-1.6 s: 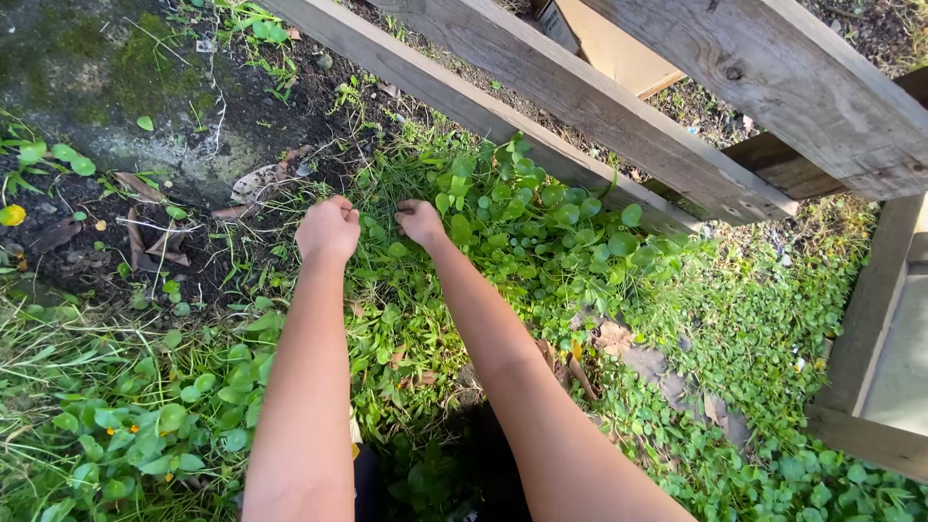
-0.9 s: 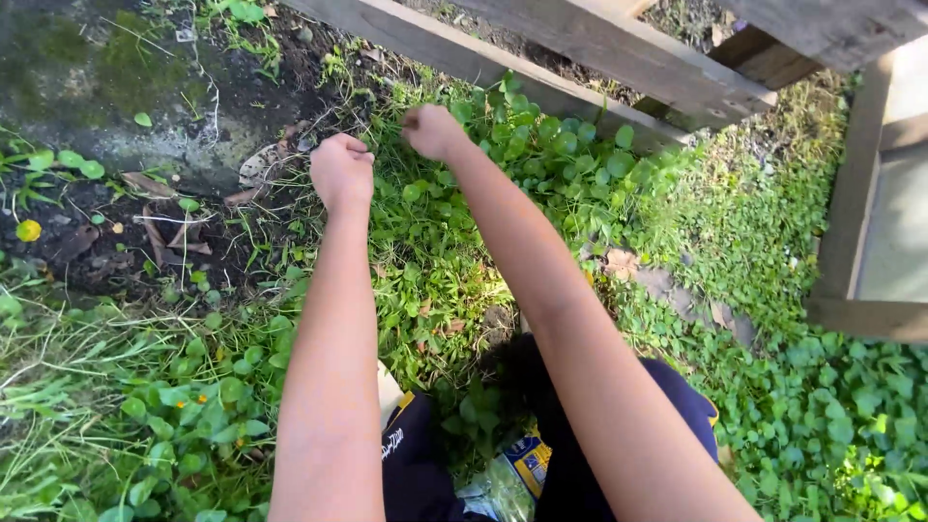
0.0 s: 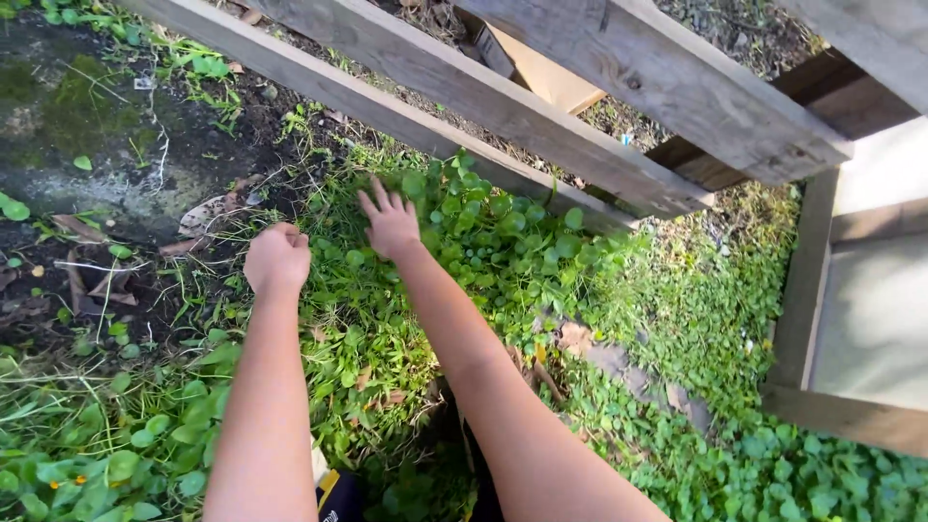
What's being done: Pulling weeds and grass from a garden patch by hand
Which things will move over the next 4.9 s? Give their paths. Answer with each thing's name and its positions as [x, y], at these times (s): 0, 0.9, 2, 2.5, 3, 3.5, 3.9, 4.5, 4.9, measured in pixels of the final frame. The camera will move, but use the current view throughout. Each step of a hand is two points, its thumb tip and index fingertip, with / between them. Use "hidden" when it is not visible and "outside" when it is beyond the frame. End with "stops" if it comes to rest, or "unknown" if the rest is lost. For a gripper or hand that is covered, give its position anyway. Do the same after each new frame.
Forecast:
left hand: [306, 241]/[301, 240] [316, 244]/[312, 240] [314, 245]/[310, 242] [317, 242]/[314, 240] [340, 247]/[322, 223] [379, 304]/[356, 285] [321, 244]/[331, 243] [304, 219]/[299, 208] [317, 219]/[318, 214]
right hand: [366, 233]/[361, 195] [372, 242]/[378, 234] [357, 206]/[362, 207] [353, 220]/[358, 218] [341, 196]/[353, 211] [344, 252]/[345, 212] [331, 211]/[344, 216] [352, 207]/[353, 204] [348, 205]/[346, 209]

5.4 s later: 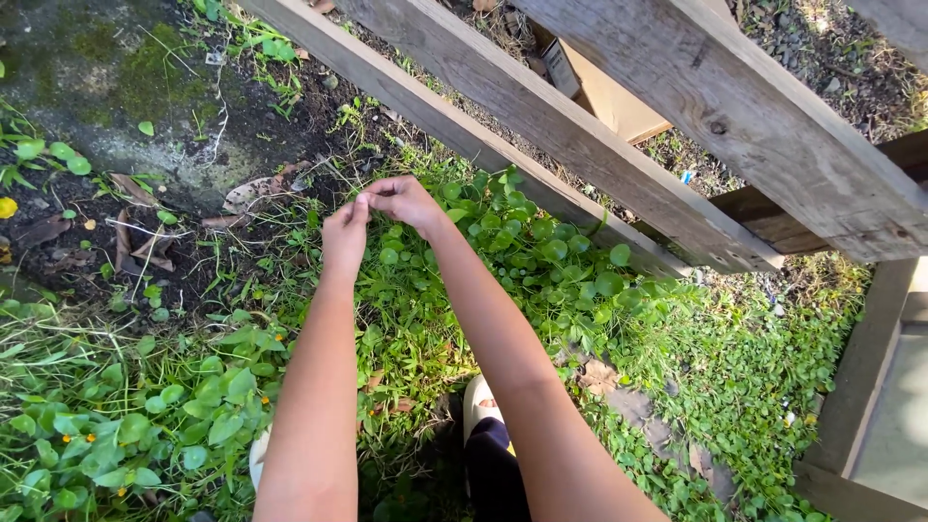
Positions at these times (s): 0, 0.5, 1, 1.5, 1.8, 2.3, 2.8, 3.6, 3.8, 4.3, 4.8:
bunch of thin grass stalks: [361, 196] [354, 193] [338, 203] [325, 204] [319, 205] [348, 201] [343, 200] [374, 190] [380, 184] [363, 197] [363, 199]
left hand: [368, 196]/[375, 206] [346, 212]/[349, 213] [329, 209]/[338, 205] [317, 209]/[327, 210] [318, 207]/[328, 212] [338, 211]/[350, 210] [333, 213]/[343, 212] [370, 204]/[372, 203] [375, 201]/[379, 197] [376, 210]/[378, 208] [370, 213]/[376, 212]
right hand: [363, 198]/[360, 199] [373, 177]/[373, 182] [387, 259]/[385, 239] [409, 184]/[408, 185] [420, 194]/[411, 173] [411, 207]/[418, 206] [414, 214]/[419, 215] [398, 230]/[395, 231] [379, 222]/[381, 216] [382, 219]/[361, 175] [376, 218]/[355, 184]

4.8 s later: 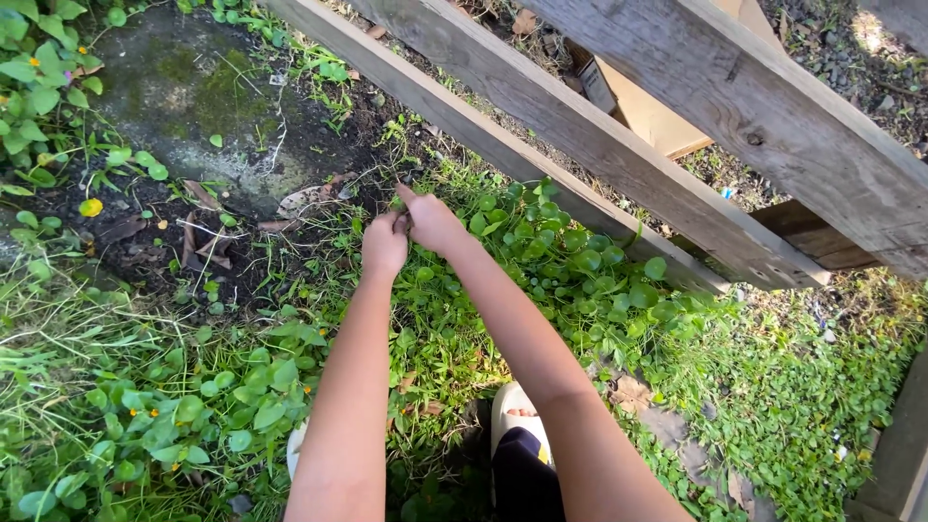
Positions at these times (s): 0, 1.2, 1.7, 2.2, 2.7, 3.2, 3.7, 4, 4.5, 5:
bunch of thin grass stalks: [400, 206] [395, 197] [397, 201] [396, 200] [391, 200] [392, 199] [394, 198] [395, 199] [393, 198] [392, 187]
left hand: [406, 219]/[411, 219] [386, 212]/[395, 213] [386, 215]/[394, 216] [386, 216]/[394, 217] [382, 216]/[390, 218] [383, 216]/[391, 218] [384, 216]/[393, 218] [386, 216]/[395, 219] [383, 218]/[390, 225] [380, 207]/[389, 211]
right hand: [411, 224]/[394, 191] [462, 216]/[468, 199] [466, 224]/[450, 186] [463, 223]/[462, 217] [456, 232]/[458, 224] [459, 233]/[459, 227] [460, 235]/[459, 230] [459, 240]/[460, 232] [465, 240]/[464, 225] [455, 248]/[458, 249]

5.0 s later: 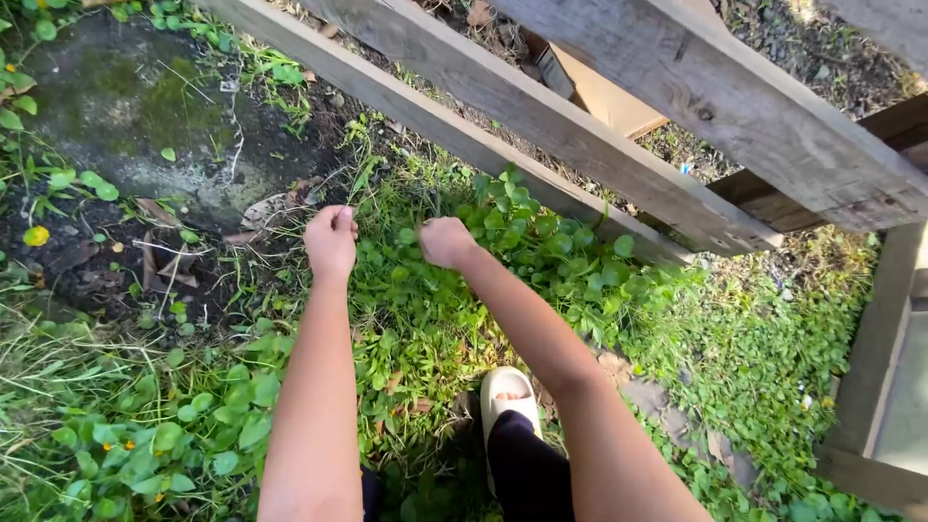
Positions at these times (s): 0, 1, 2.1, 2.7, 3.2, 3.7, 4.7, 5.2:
bunch of thin grass stalks: [357, 188] [389, 187] [367, 184] [271, 162] [257, 188] [245, 185] [277, 186] [286, 183]
left hand: [346, 210]/[355, 214] [383, 201]/[398, 212] [356, 200]/[371, 222] [280, 197]/[306, 203] [265, 215]/[290, 226] [249, 214]/[269, 228] [277, 214]/[296, 230] [285, 212]/[302, 229]
right hand: [427, 246]/[430, 246] [391, 207]/[388, 197] [385, 240]/[386, 244] [374, 253]/[373, 253] [372, 264]/[374, 242] [368, 273]/[331, 246] [368, 273]/[369, 274] [359, 288]/[361, 281]

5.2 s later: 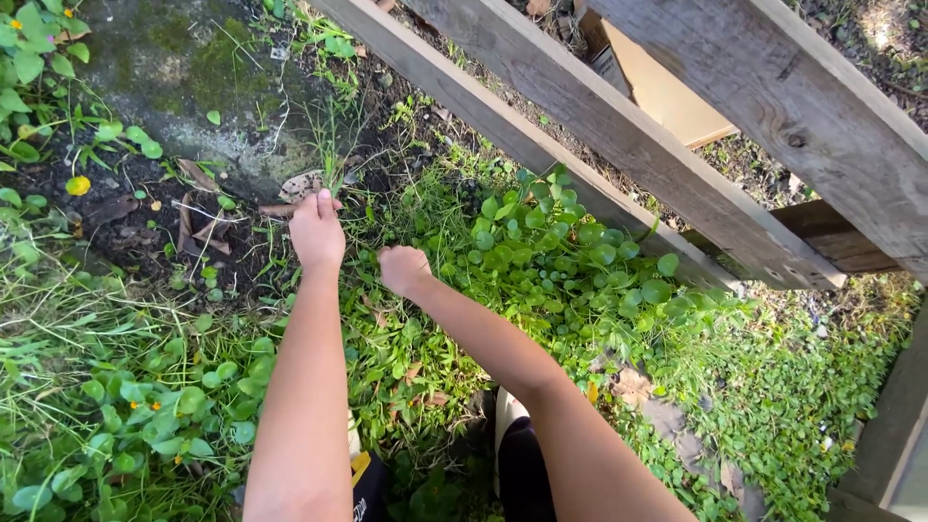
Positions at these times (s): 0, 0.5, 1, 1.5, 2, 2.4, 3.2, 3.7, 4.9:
bunch of thin grass stalks: [329, 162] [340, 165] [350, 168] [355, 171] [355, 170] [350, 168] [365, 186] [364, 179] [353, 171]
left hand: [326, 192]/[340, 210] [336, 195]/[349, 212] [342, 194]/[356, 211] [346, 196]/[359, 213] [347, 196]/[361, 213] [344, 196]/[358, 214] [355, 211]/[361, 216] [356, 206]/[361, 209] [343, 197]/[349, 201]
right hand: [387, 274]/[389, 268] [430, 225]/[415, 183] [414, 226]/[412, 225] [427, 199]/[427, 194] [427, 215]/[434, 206] [440, 230]/[436, 218] [394, 270]/[391, 223] [415, 281]/[428, 272] [418, 249]/[417, 247]

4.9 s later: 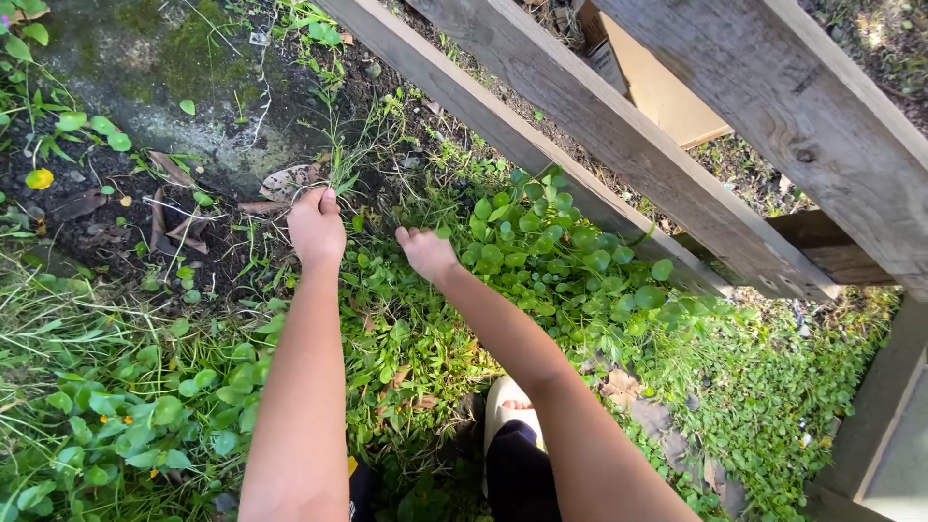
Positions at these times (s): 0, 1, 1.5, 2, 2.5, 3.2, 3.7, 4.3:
bunch of thin grass stalks: [341, 164] [354, 170] [355, 170] [362, 170] [358, 169] [380, 174] [338, 177] [325, 159]
left hand: [330, 192]/[336, 195] [341, 199]/[345, 200] [344, 199]/[350, 200] [351, 197]/[354, 199] [346, 199]/[348, 199] [372, 201]/[378, 202] [329, 209]/[341, 215] [322, 195]/[332, 197]
right hand: [408, 245]/[408, 243] [434, 213]/[458, 178] [442, 197]/[463, 186] [456, 191]/[449, 183] [452, 168]/[446, 171] [377, 209]/[376, 211] [424, 254]/[417, 230] [405, 214]/[430, 194]

